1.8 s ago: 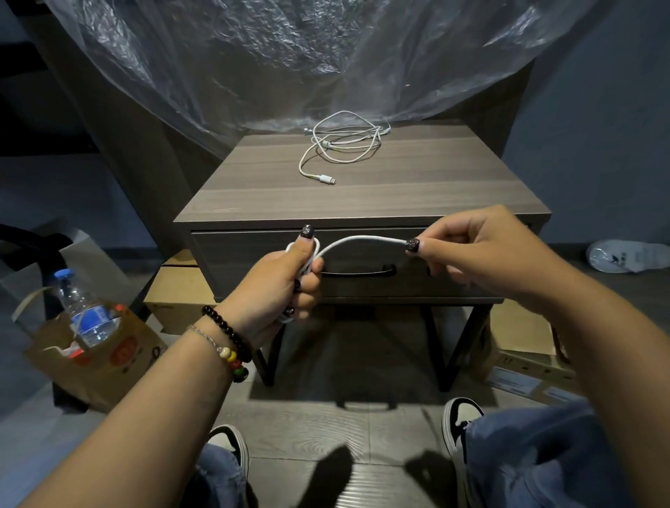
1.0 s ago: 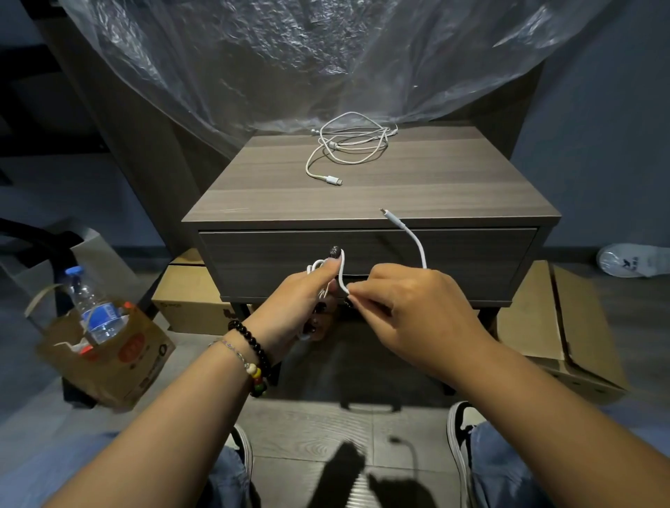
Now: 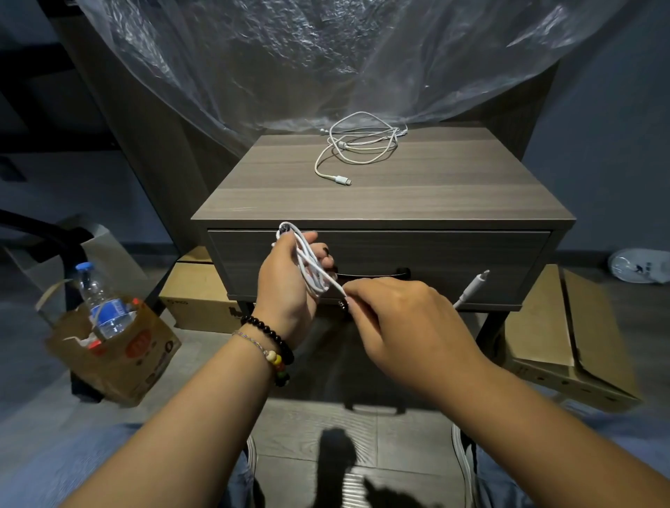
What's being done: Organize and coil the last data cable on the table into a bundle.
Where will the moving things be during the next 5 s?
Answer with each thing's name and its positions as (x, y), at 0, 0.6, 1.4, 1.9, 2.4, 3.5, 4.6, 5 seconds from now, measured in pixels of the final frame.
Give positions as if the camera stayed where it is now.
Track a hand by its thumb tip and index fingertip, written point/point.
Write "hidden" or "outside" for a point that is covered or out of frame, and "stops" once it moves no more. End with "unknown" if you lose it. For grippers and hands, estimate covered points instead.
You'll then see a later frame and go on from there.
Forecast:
white data cable: (310, 266) (294, 278) (314, 290) (337, 300) (349, 302) (312, 202) (313, 172) (289, 152)
pale elastic cable tie: (398, 132) (398, 132) (398, 132) (398, 132) (398, 132) (398, 132) (410, 128) (422, 119)
left hand: (297, 231)/(321, 232) (287, 235)/(293, 239) (322, 246)/(338, 271) (352, 264)/(369, 284) (370, 292)/(372, 315) (309, 169)/(326, 186) (308, 137)/(326, 155) (300, 136)/(306, 151)
right hand: (346, 299)/(338, 295) (336, 339)/(310, 329) (367, 291)/(372, 292) (378, 277)/(378, 276) (397, 262)/(393, 260) (410, 156)/(394, 148) (421, 112)/(412, 110) (439, 106)/(450, 94)

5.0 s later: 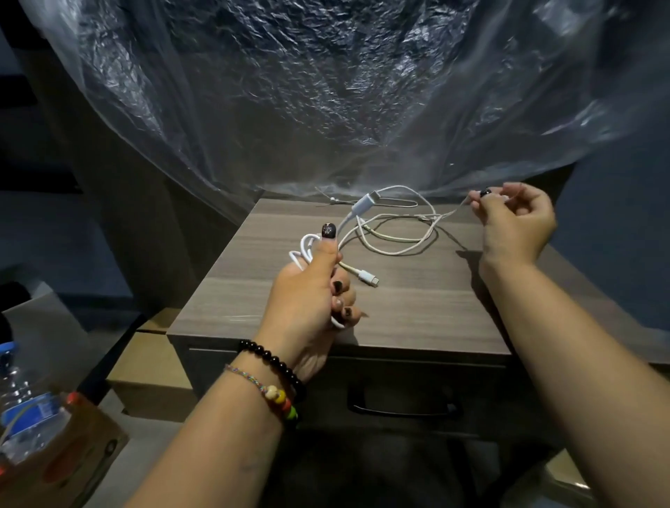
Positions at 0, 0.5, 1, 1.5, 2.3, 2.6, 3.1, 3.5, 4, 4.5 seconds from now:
white data cable: (318, 253) (334, 286) (328, 328) (362, 429) (462, 495) (476, 489) (485, 474) (425, 452) (455, 435) (468, 479)
pale elastic cable tie: (461, 206) (419, 271) (389, 395) (449, 401) hidden hidden hidden (560, 435) (501, 446) (517, 440)
left hand: (334, 233)/(342, 255) (373, 283)/(368, 292) (372, 325)/(371, 327) (379, 381)/(400, 413) outside/(391, 362) outside/(492, 489) outside (413, 431)/(438, 485) (463, 459)/outside (444, 492)/(428, 494)
right hand: (487, 197)/(502, 186) (443, 286)/(459, 270) (439, 435)/(408, 410) (534, 436)/(508, 428) (453, 484)/(434, 478) (463, 429)/(459, 450) (465, 426)/(462, 443) (491, 440)/(477, 422) (491, 386)/(497, 417) (508, 382)/(492, 408)

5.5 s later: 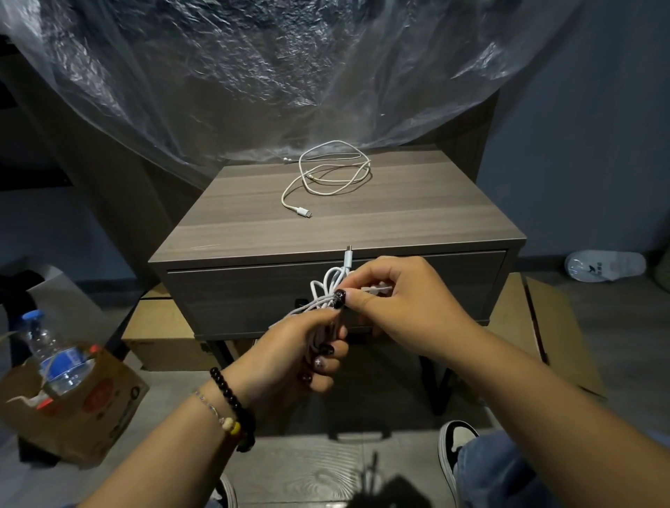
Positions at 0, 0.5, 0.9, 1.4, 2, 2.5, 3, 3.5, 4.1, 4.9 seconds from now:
white data cable: (328, 293) (313, 288) (323, 285) (366, 342) (359, 368) (353, 365) (351, 354) (352, 356) (367, 369) (287, 289)
pale elastic cable tie: (319, 302) (303, 289) (299, 288) (328, 314) (345, 328) (342, 331) (347, 326) (348, 334) (356, 341) (319, 302)
left hand: (346, 312)/(346, 335) (305, 274)/(324, 317) (312, 273)/(329, 324) (365, 351)/(331, 374) (364, 378)/(323, 373) (354, 363)/(311, 371) (351, 351)/(351, 326) (338, 370)/(359, 320) (357, 376)/(339, 367) (274, 275)/(300, 312)
right hand: (340, 291)/(333, 290) (348, 301)/(331, 292) (356, 309)/(346, 290) (369, 320)/(354, 307) (353, 303)/(336, 305) (348, 305)/(337, 309) (364, 311)/(347, 289) (371, 314)/(345, 317) (357, 306)/(356, 311) (354, 293)/(381, 327)

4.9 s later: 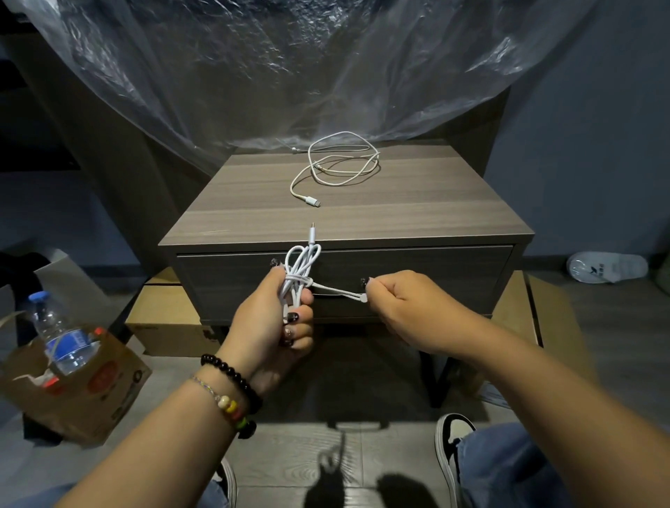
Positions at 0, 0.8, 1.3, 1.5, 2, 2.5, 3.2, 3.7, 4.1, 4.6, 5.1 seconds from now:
white data cable: (297, 274) (292, 252) (296, 254) (307, 255) (388, 337) (423, 339) (328, 235) (343, 254) (325, 249) (345, 275) (382, 331)
pale elastic cable tie: (329, 289) (317, 283) (313, 297) (321, 293) (404, 298) (411, 298) (358, 251) (368, 264) (345, 270) (353, 283) (383, 326)
left hand: (285, 261)/(310, 298) (288, 269)/(303, 266) (279, 265)/(291, 262) (283, 258)/(292, 249) (370, 330)/(385, 318) (397, 341)/(405, 320) (320, 255)/(320, 249) (342, 272)/(333, 261) (325, 268)/(310, 259) (340, 291)/(331, 283) (373, 347)/(368, 315)
right hand: (363, 281)/(389, 315) (346, 306)/(384, 330) (333, 329)/(371, 348) (341, 323)/(379, 345) (446, 230)/(445, 269) (427, 240)/(435, 280) (397, 238)/(404, 279) (394, 263)/(383, 293) (369, 286)/(379, 271) (375, 296)/(363, 279) (379, 300)/(376, 305)

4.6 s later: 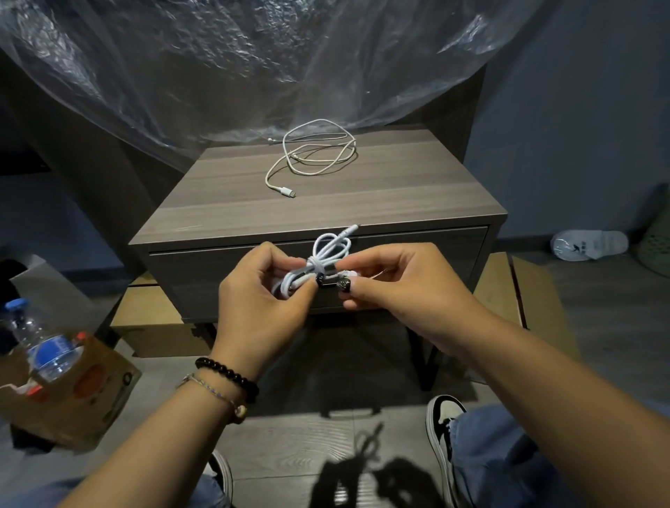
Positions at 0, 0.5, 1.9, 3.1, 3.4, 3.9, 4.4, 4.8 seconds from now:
white data cable: (316, 264) (353, 318) (369, 290) (308, 282) (265, 325) (245, 303) (222, 300) (253, 319)
pale elastic cable tie: (325, 271) (356, 312) (369, 284) (332, 281) (300, 313) (307, 280) (251, 288) hidden
wooden drawer with black handle: (325, 279) (325, 279) (327, 276) (310, 313) (317, 313) (320, 354) (311, 410) (309, 411)
left hand: (314, 280)/(303, 273) (346, 334)/(340, 302) (329, 315)/(323, 271) (276, 311)/(270, 297) (266, 297)/(250, 265) (243, 323)/(230, 306) (224, 379)/(223, 332) (223, 382)/(229, 326)
right hand: (346, 283)/(334, 267) (351, 287)/(348, 293) (369, 294)/(367, 284) (315, 289)/(317, 271) (282, 324)/(281, 313) (280, 291)/(280, 280) (236, 293)/(265, 294) (260, 312)/(277, 306)

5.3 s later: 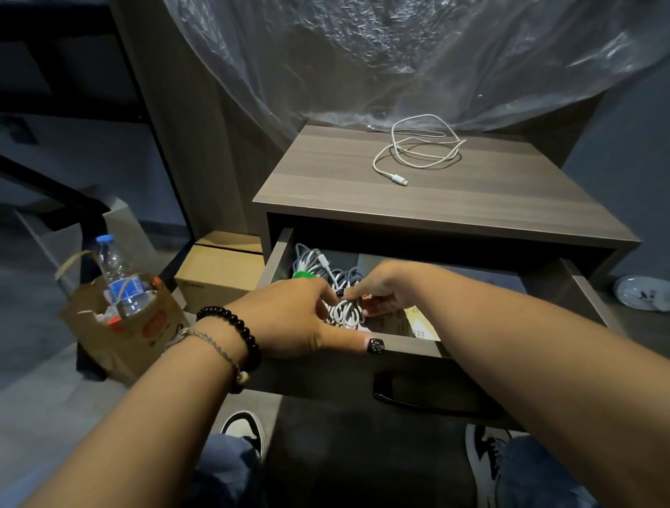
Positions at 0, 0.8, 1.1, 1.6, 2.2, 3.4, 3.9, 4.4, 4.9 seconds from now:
wooden drawer with black handle: (435, 394) (434, 389) (431, 368) (428, 321) (419, 284) (419, 269) stops
pale elastic cable tie: (407, 131) (407, 131) (407, 131) (407, 131) (407, 131) (407, 131) (407, 131) (369, 132) (378, 77)
left hand: (377, 344)/(346, 298) (378, 347)/(348, 270) (379, 325)/(347, 251) (375, 279)/(349, 202) (379, 240)/(364, 193) (391, 219)/(375, 181) (395, 199)/(378, 163) (369, 176)/(350, 139) (376, 182)/(356, 147)
right hand: (342, 295)/(353, 298) (351, 284)/(375, 283) (396, 266)/(396, 266) (453, 302)/(472, 219) (463, 258)/(493, 215) (431, 178)/(436, 180) (388, 104)/(388, 111) (363, 131)/(368, 121) (386, 41)/(385, 44)

